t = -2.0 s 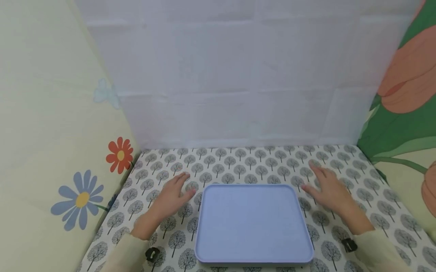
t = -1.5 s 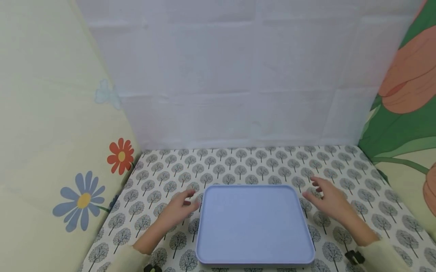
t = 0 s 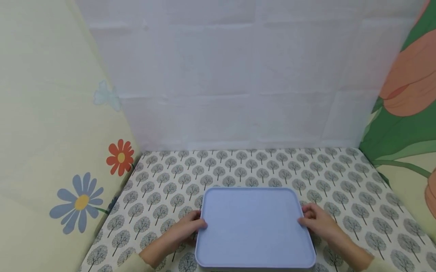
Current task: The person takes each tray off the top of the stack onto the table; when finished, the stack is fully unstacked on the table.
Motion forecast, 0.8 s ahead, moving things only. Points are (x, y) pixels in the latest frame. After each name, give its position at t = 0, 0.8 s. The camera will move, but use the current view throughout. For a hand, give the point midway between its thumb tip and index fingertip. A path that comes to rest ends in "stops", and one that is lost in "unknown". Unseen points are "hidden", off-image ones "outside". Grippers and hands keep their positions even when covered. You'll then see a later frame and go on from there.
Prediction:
light blue tray: (253, 225) (263, 222)
right hand: (284, 213) (292, 207)

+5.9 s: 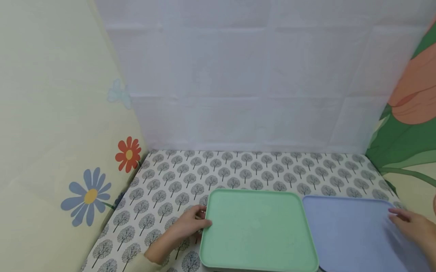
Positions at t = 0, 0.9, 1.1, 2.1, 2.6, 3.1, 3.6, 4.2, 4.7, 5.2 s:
mint green tray: (258, 227) (258, 227) (258, 227) (250, 228) (237, 226) (230, 222) (219, 216) (196, 211) (176, 209) (165, 209)
left hand: (197, 214) (196, 215) (196, 216) (190, 215) (182, 209) (174, 205) (162, 200) (141, 196) (123, 197) (113, 199)

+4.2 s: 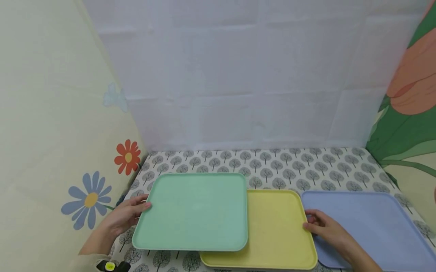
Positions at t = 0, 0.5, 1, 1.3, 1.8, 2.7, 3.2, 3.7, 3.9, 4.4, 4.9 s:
mint green tray: (195, 210) (176, 209) (165, 210) (162, 213) (155, 217) (155, 225) stops
left hand: (141, 198) (123, 199) (114, 201) (110, 202) (105, 205) (107, 212) unknown

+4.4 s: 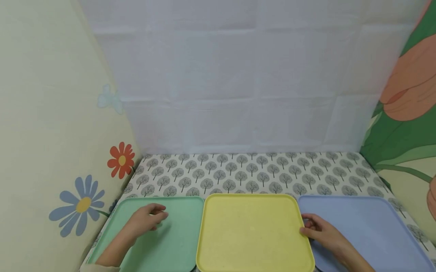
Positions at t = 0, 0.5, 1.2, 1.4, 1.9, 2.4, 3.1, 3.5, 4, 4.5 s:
yellow tray: (254, 231) (254, 231) (254, 231) (254, 231) (254, 231) (254, 231) (256, 230) (257, 230) (264, 226) (270, 219)
left hand: (154, 210) (173, 213) (186, 221) (189, 222) (191, 223) stops
right hand: (284, 220) (284, 220) (284, 220) (283, 219) (282, 219) (284, 219) (285, 216) (286, 215) (293, 209) (297, 202)

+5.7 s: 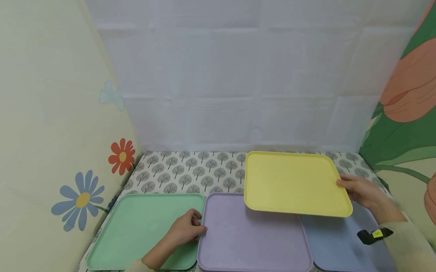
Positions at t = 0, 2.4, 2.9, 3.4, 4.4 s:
yellow tray: (294, 182) hidden hidden (326, 172) (326, 172)

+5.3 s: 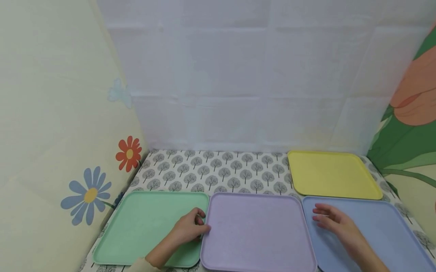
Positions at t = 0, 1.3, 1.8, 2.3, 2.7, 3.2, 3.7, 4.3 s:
lavender tray: (258, 230) (258, 230) (258, 230) (258, 230) (258, 231) (259, 230) (260, 229) (268, 226)
right hand: (300, 208) (290, 223) (290, 224) (289, 227) (290, 225) (289, 223) (291, 220) (299, 215)

